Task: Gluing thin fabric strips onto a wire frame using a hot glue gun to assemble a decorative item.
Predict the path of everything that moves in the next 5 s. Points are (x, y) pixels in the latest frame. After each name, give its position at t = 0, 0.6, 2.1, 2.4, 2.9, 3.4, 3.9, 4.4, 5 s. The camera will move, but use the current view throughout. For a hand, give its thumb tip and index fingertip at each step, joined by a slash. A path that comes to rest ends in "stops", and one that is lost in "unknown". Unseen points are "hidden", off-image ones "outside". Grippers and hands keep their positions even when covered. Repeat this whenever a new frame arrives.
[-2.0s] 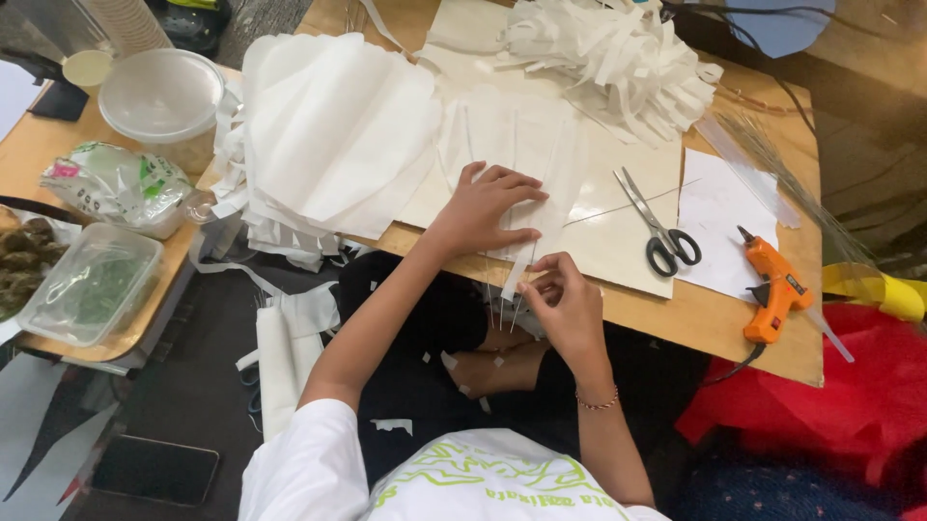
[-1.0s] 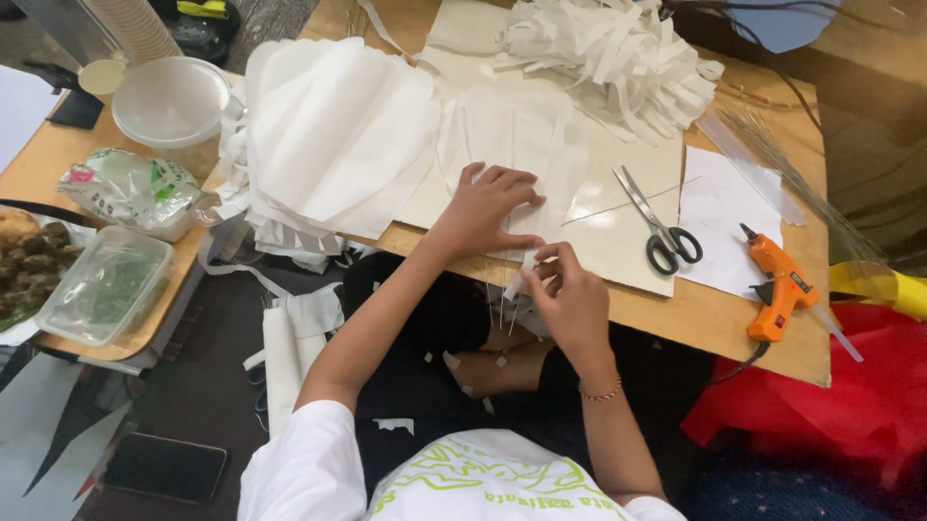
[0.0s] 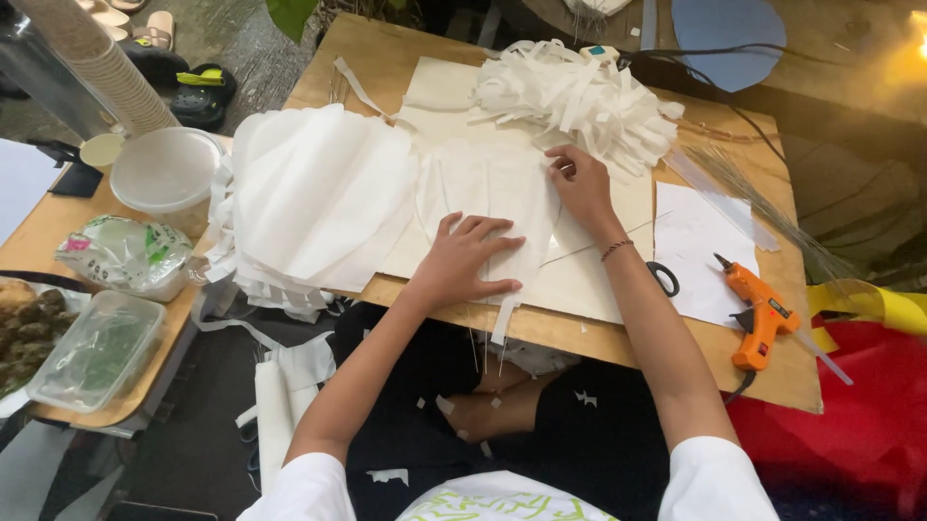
left hand: (523, 288)/(522, 244) (523, 291)/(522, 244) (523, 332)/(527, 243) (520, 331)/(527, 245) (518, 328)/(523, 279) (535, 316)/(521, 285) (511, 305)/(511, 296) (519, 310)/(508, 305) (520, 266)/(523, 239)
right hand: (548, 174)/(545, 156) (548, 175)/(536, 172) (532, 182)/(541, 175) (533, 181)/(541, 175) (533, 182)/(540, 175) (533, 181)/(539, 177) (533, 182)/(539, 174) (534, 183)/(539, 176) (546, 178)/(538, 170)

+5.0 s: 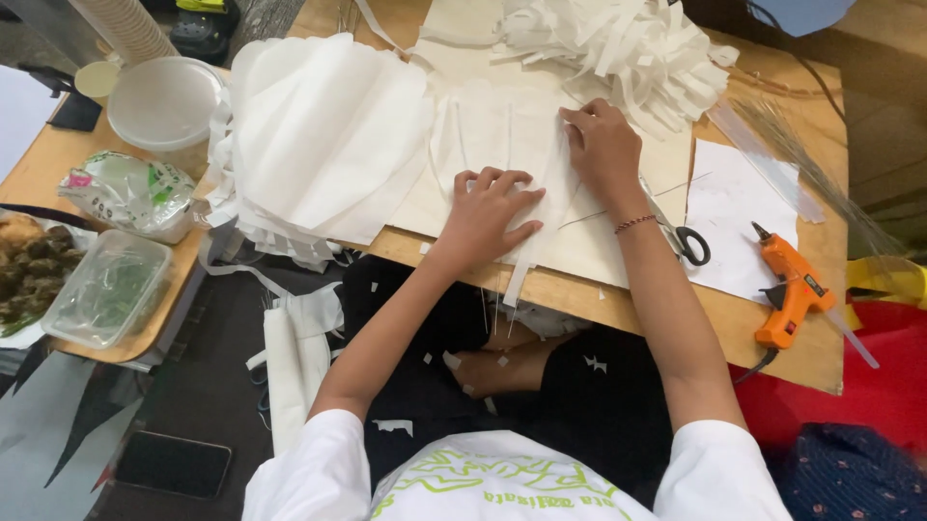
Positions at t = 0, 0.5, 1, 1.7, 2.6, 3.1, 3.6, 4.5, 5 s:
orange hot glue gun: (798, 278) (798, 278) (798, 278) (798, 278) (798, 278) (798, 278) (798, 278) (813, 270) (820, 189)
thin white fabric strip: (543, 211) (545, 213) (538, 216) (542, 215) (541, 213) (555, 155) (559, 61) (566, 44) (566, 44)
left hand: (535, 224)/(541, 195) (543, 232)/(543, 196) (538, 239)/(543, 197) (542, 242)/(543, 199) (527, 277)/(528, 264) (568, 151)/(578, 142) (563, 16)/outside (546, 172)/(549, 122) (537, 180)/(549, 118)
right hand: (570, 128)/(563, 118) (579, 129)/(559, 121) (560, 136)/(559, 123) (557, 135)/(559, 121) (556, 138)/(557, 122) (570, 134)/(563, 123) (635, 131)/(629, 97) (804, 295)/(801, 305) (780, 240)/(808, 194)

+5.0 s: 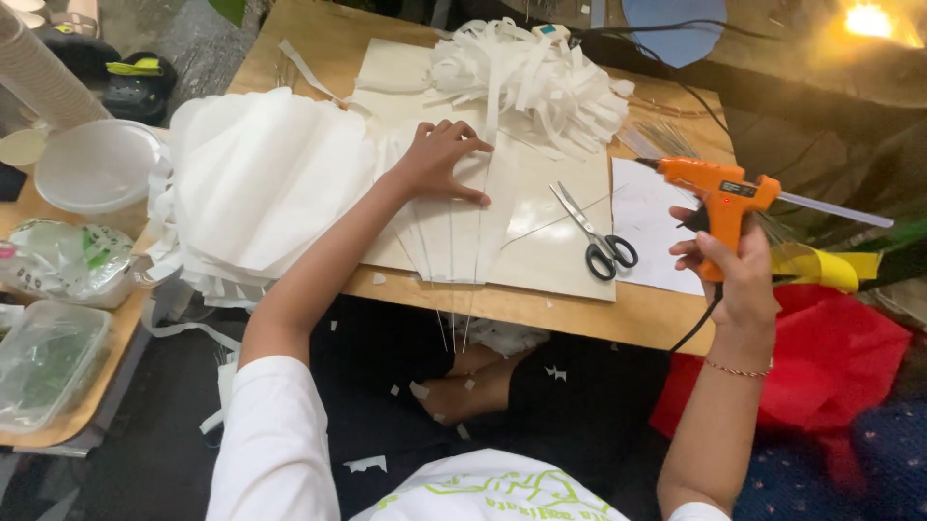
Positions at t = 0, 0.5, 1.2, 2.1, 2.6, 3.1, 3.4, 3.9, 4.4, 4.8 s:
orange hot glue gun: (720, 190) (581, 146) (549, 139) (553, 141) (552, 142) (548, 142) stops
right hand: (697, 235)/(712, 194) (580, 174)/(592, 151) (548, 167)/(560, 146) stops

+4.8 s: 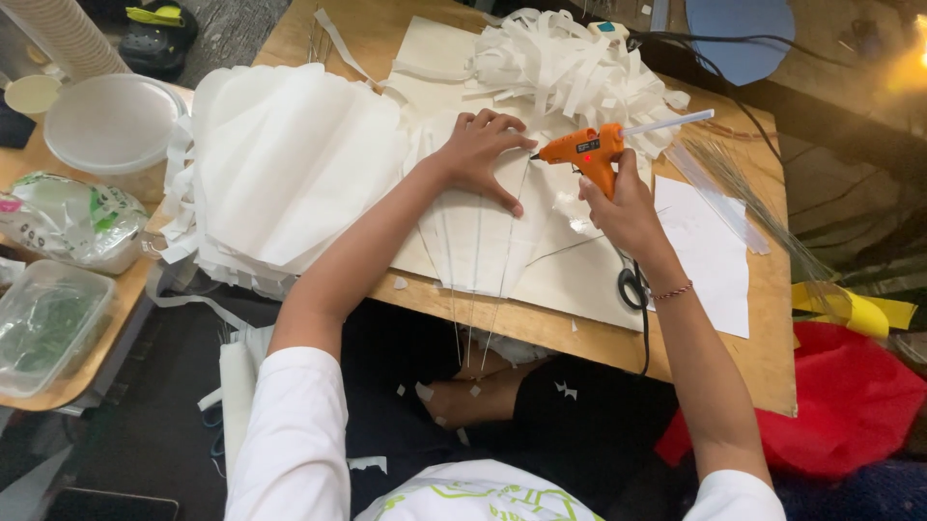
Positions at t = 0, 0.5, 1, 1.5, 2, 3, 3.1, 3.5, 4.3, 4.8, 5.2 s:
orange hot glue gun: (588, 149) (586, 150) (588, 148) (590, 154) (581, 155) (582, 161) (582, 161) (581, 158) (583, 160) (583, 162) (575, 166)
right hand: (587, 182)/(604, 157) (583, 181)/(602, 158) (585, 181)/(604, 157) (588, 184)/(605, 161) (581, 189)/(598, 163) (582, 193)/(601, 169) (581, 193)/(599, 168) (578, 190)/(596, 164) (582, 194)/(601, 167) (580, 196)/(600, 171) (577, 200)/(595, 175)

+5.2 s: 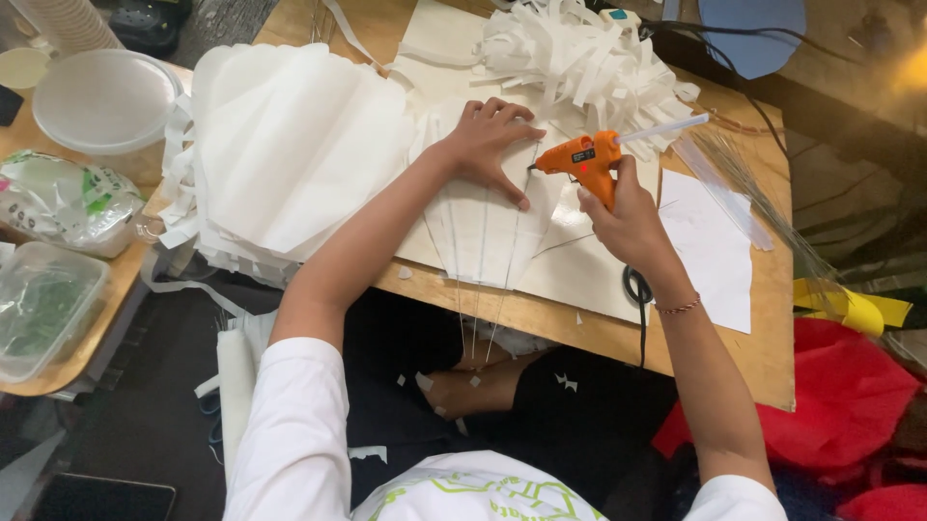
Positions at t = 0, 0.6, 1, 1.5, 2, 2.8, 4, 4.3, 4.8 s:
orange hot glue gun: (585, 158) (588, 164) (587, 165) (586, 170) (584, 174) (586, 181) (585, 188) stops
right hand: (586, 192)/(605, 167) (590, 201)/(610, 175) (585, 198)/(602, 190) (586, 203)/(602, 194) (585, 206)/(602, 197) (586, 214)/(602, 204) (584, 223)/(602, 213) stops

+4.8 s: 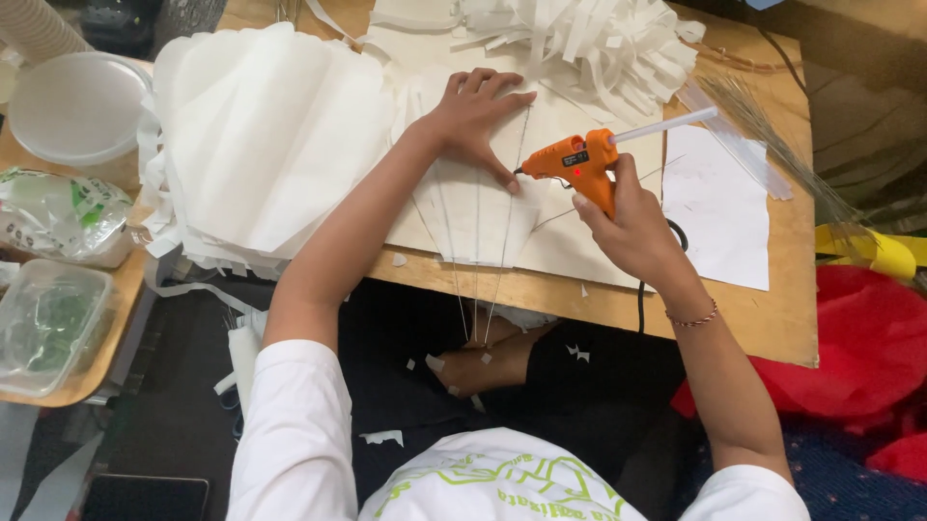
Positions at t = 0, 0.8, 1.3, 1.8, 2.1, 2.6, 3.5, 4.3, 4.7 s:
orange hot glue gun: (577, 161) (798, 192) (800, 234) (781, 237) stops
thin white fabric strip: (540, 29) (540, 29) (540, 29) (540, 29) (540, 29) (544, 34) (511, 195) stops
left hand: (515, 193)/(533, 95) (521, 106)/(529, 80) (504, 95)/(530, 76) (496, 95)/(526, 73) (498, 104)/(522, 70) (494, 102)/(520, 66) (520, 108)/(527, 103) (528, 121)/(530, 98) (530, 123)/(532, 98)
right hand: (581, 199)/(597, 182) (783, 207)/(767, 205) (787, 245)/(767, 260) (765, 214)/(777, 233) (574, 63)/(582, 58) (539, 16)/(550, 4) (511, 248)/(496, 246) (500, 253)/(496, 254) (497, 255)/(492, 254)

